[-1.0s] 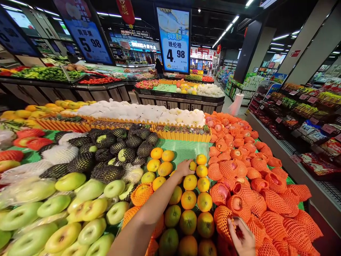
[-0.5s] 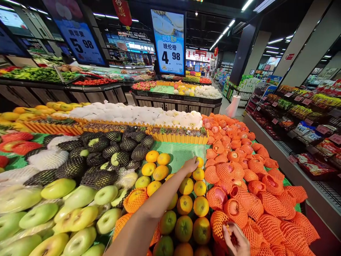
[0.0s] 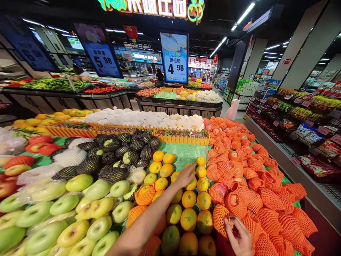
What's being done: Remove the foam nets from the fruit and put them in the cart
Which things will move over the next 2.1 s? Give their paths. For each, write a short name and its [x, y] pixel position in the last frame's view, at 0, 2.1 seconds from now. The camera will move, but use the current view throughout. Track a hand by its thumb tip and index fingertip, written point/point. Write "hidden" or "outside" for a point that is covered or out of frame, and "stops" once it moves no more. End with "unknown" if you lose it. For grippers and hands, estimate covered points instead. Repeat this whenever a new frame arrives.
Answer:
left hand: [195, 172]/[197, 165] [154, 223]/[156, 214]
right hand: [227, 222]/[227, 228] [282, 212]/[278, 202]

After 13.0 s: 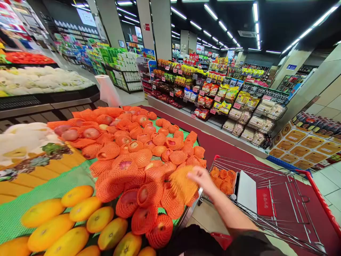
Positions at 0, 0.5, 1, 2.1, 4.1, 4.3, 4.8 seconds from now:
orange foam net: [184, 183] [227, 183] hidden hidden hidden hidden hidden
right hand: [185, 175]/[189, 180] [227, 171]/[229, 173] [160, 200]/[151, 196] [146, 243]/[122, 247] [127, 248]/[140, 247] [124, 252]/[138, 251] [124, 252]/[139, 249]

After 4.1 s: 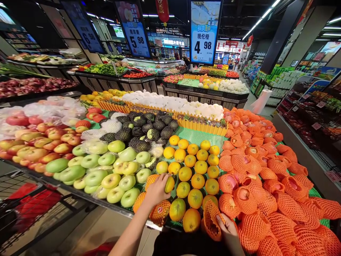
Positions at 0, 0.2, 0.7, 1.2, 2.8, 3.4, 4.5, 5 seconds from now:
orange foam net: [212, 220] [212, 220] [212, 220] [212, 220] [212, 221] hidden [217, 221] [218, 225]
orange foam net: [160, 213] [160, 213] [160, 213] [160, 213] [160, 213] [163, 209] [162, 199] [210, 218]
orange fruit: [160, 210] [160, 210] [160, 210] [160, 210] [160, 210] [164, 209] [159, 204] [204, 228]
left hand: [166, 193]/[171, 177] [166, 196]/[171, 179] [167, 199]/[174, 182] [168, 197]/[170, 180] [156, 204]/[160, 201] [163, 208]/[165, 207] [159, 207]/[157, 194] [203, 240]/[203, 210]

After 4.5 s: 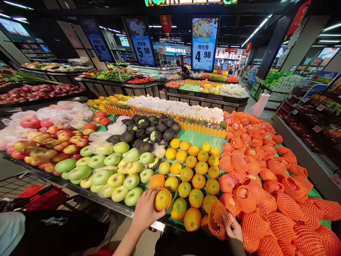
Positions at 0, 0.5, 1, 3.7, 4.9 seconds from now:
orange foam net: [217, 219] [219, 223] [220, 228] outside hidden
orange foam net: [164, 196] [210, 214] [215, 222] outside hidden
orange fruit: [162, 201] [204, 222] [205, 220] hidden hidden
left hand: [162, 205]/[159, 193] [203, 237]/[203, 208] [205, 236]/[209, 207] unknown

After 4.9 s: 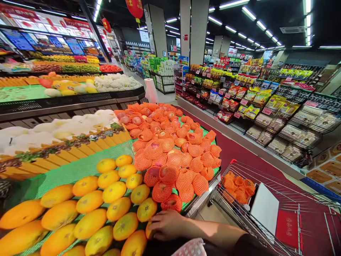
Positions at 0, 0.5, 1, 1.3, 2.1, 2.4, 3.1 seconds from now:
orange fruit: hidden hidden hidden [81, 254] outside outside outside

